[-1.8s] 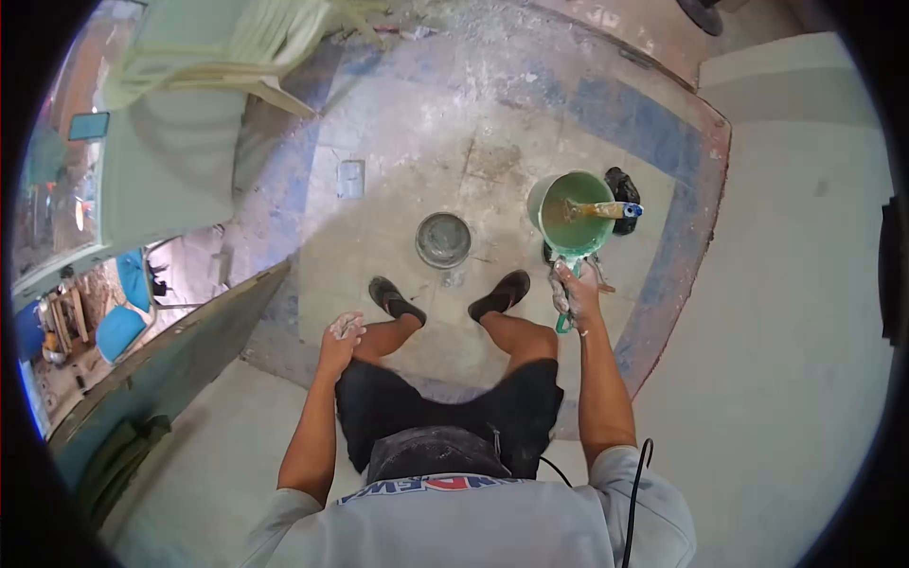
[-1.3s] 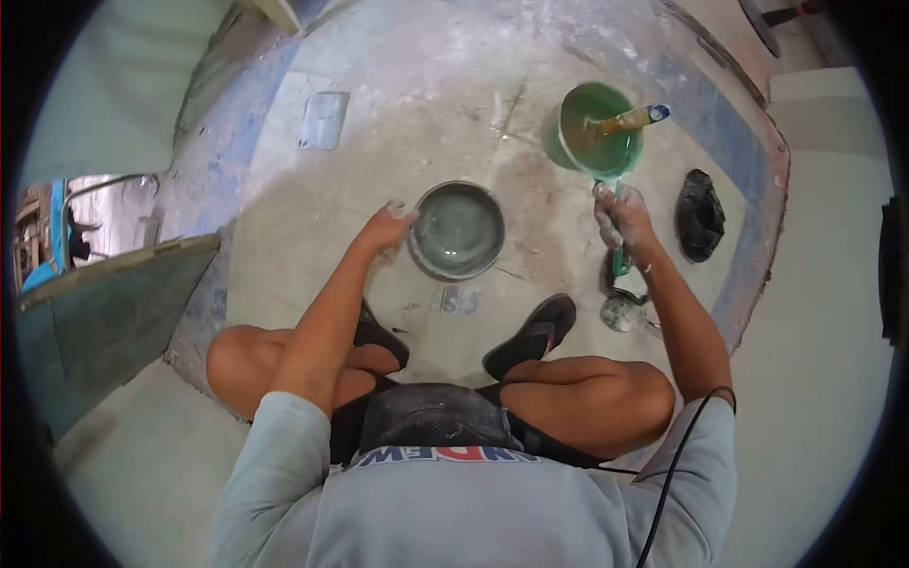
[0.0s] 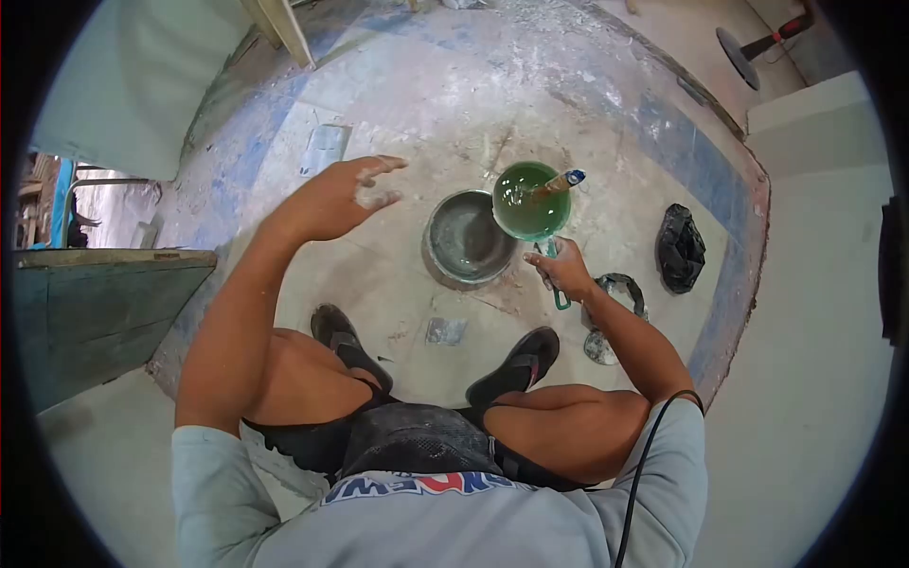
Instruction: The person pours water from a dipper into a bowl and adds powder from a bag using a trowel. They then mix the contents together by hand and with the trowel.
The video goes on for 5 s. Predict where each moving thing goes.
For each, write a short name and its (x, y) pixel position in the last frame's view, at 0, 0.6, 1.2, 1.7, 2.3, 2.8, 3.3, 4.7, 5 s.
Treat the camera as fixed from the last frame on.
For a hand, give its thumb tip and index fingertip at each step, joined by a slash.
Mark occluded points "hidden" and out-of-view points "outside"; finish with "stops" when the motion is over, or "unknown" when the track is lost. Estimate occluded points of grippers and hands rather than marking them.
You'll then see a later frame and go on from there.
green water dipper with a brush in it: (531, 202) (514, 191) (520, 179) (524, 180) (522, 179) (541, 171) (552, 184) (560, 192) (560, 192)
left hand: (395, 205)/(396, 171) (346, 224)/(347, 181) (343, 229)/(345, 185) (341, 236)/(330, 221) (331, 235)/(325, 229) (327, 219)/(330, 196) (410, 259)/(398, 239) (422, 180)/(419, 176) (411, 181)/(409, 178)
right hand: (526, 255)/(539, 260) (508, 246)/(523, 249) (512, 238)/(528, 240) (519, 238)/(534, 240) (520, 239)/(531, 238) (528, 220)/(536, 226) (537, 219)/(544, 225) (665, 470)/(671, 449) (699, 448)/(702, 426)

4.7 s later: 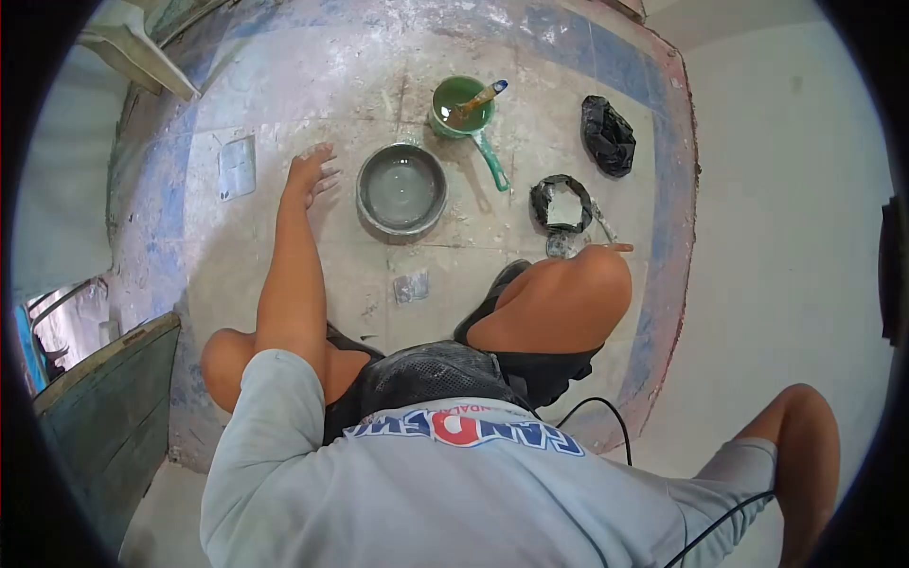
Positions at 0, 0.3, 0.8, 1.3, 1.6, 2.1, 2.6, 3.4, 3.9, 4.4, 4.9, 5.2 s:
left hand: (330, 145)/(326, 145) (320, 151)/(317, 151) (323, 153)/(321, 154) (333, 157)/(328, 158) (334, 156)/(331, 156) (328, 146)/(331, 146) (336, 147)/(341, 147) (341, 139)/(344, 140) (367, 140)/(362, 140) (361, 133)/(360, 133) (353, 139)/(351, 140) (350, 146)/(347, 145)
right hand: (670, 317)/(666, 295) (693, 280)/(686, 258) (685, 242)/(673, 225) (694, 236)/(680, 223) (698, 234)/(683, 221) (592, 368)/(605, 355) (558, 447)/(556, 430) (611, 451)/(591, 455) (590, 451)/(587, 440) (578, 422)/(580, 417) (553, 375)/(561, 373) (600, 368)/(608, 368)

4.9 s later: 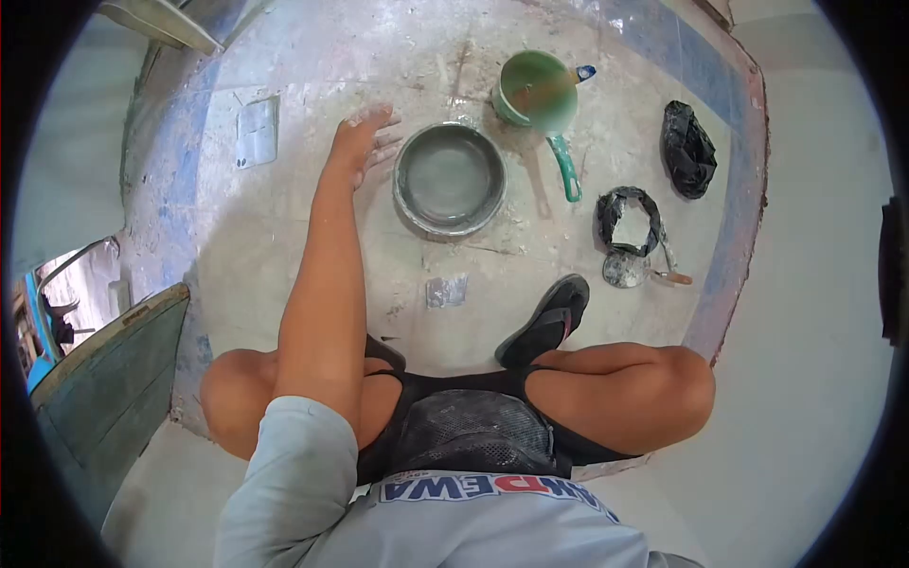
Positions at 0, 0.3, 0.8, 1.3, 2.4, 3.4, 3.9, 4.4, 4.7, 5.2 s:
green water dipper with a brush in it: (537, 92) (537, 92) (537, 92) (537, 92) (537, 92) (535, 94) (526, 105) (536, 97) (544, 96) (556, 102)
round grey mixing bowl: (449, 179) (449, 179) (449, 179) (450, 184) (461, 172) (470, 181) (474, 176) (476, 181) (477, 185) (481, 175)
left hand: (389, 108)/(388, 108) (385, 115)/(383, 113) (393, 167)/(380, 150) (417, 210)/(407, 188) (418, 207)/(411, 183) (429, 211)/(420, 180) (422, 204)/(415, 179) (430, 207)/(426, 182) (432, 209)/(420, 180) (437, 202)/(419, 165)
right hand: (579, 411)/(588, 408) (628, 410)/(636, 409) (644, 170)/(647, 160) (574, 171)/(562, 174) (558, 112)/(573, 113) (549, 128)/(563, 93) (547, 135)/(560, 92) (554, 133)/(561, 97) (558, 121)/(556, 116) (573, 122)/(566, 119)

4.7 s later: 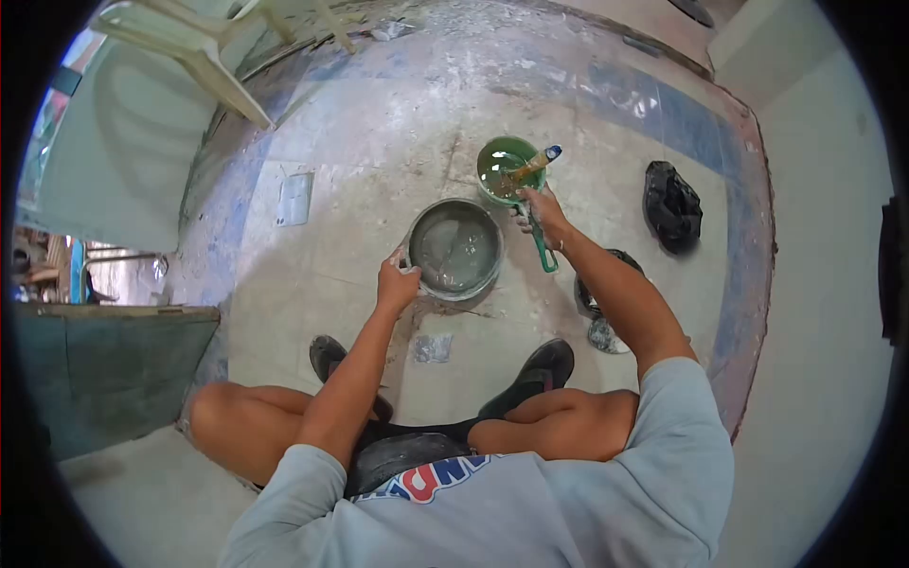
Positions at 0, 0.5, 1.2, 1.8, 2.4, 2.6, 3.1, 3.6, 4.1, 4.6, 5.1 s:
round grey mixing bowl: (454, 250) (448, 236) (480, 277) (483, 279) (466, 284) (459, 287) (456, 275) (469, 323) (483, 326) (500, 293) (506, 303)
left hand: (417, 269)/(411, 246) (412, 258)/(402, 228) (436, 286)/(435, 259) (439, 298)/(437, 275) (421, 307)/(416, 284) (415, 310)/(405, 286) (411, 303)/(401, 279) (424, 338)/(422, 315) (442, 344)/(434, 314) (465, 322)/(449, 291) (468, 327)/(453, 296)
right hand: (519, 189)/(520, 186) (534, 189)/(532, 189) (657, 313)/(665, 315) (560, 374)/(555, 367) (430, 379)/(420, 366) (437, 363)/(437, 358) (489, 320)/(479, 310) (580, 315)/(579, 309) (590, 320)/(589, 316) (602, 326)/(600, 320) (603, 330)/(601, 325)

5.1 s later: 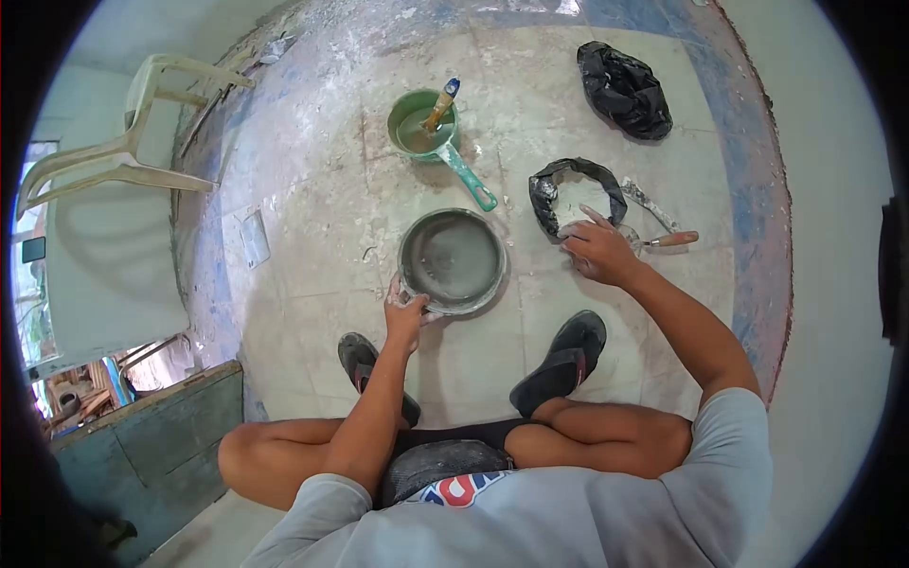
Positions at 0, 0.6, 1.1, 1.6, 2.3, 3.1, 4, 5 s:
left hand: (427, 298)/(406, 271) (442, 289)/(422, 257) (431, 286)/(409, 258) (397, 271)/(376, 252) (553, 203)/(530, 201) (561, 193)/(560, 192) (545, 197)/(536, 200) (542, 178)/(529, 173)
right hand: (576, 255)/(568, 250) (580, 259)/(572, 253) (585, 250)/(576, 246) (635, 195)/(640, 189) (616, 190)/(622, 191) (601, 190)/(608, 191) (593, 193)/(603, 195) (607, 191)/(609, 199)

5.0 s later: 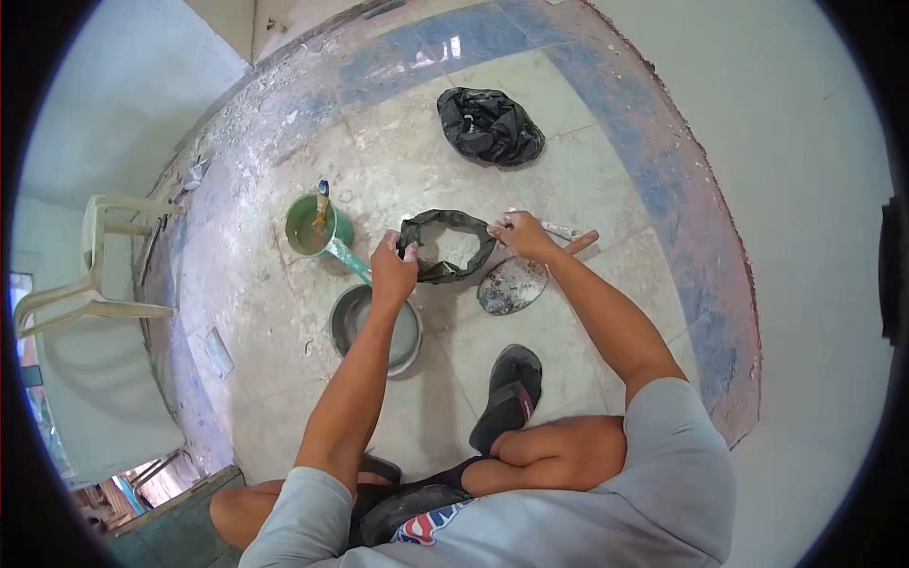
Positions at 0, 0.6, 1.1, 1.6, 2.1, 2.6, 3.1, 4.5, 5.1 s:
narrow plaster-covered putty knife: (558, 230) (536, 214) (517, 178) (544, 204) (535, 206) (494, 345) (506, 344) (508, 347) (514, 350)
left hand: (414, 243)/(403, 242) (468, 297)/(460, 257) (471, 305)/(459, 262) (474, 328)/(466, 282) (323, 395)/(321, 371) (475, 341)/(475, 314) (468, 323)/(483, 318) (514, 368)/(517, 368) (516, 369)/(519, 373)
right hand: (487, 230)/(495, 235) (556, 220)/(552, 213) (527, 195)/(530, 179) (545, 209)/(548, 197) (545, 209)/(540, 225) (505, 363)/(507, 348) (513, 361)/(517, 357) (506, 327)/(504, 337) (517, 332)/(511, 339)

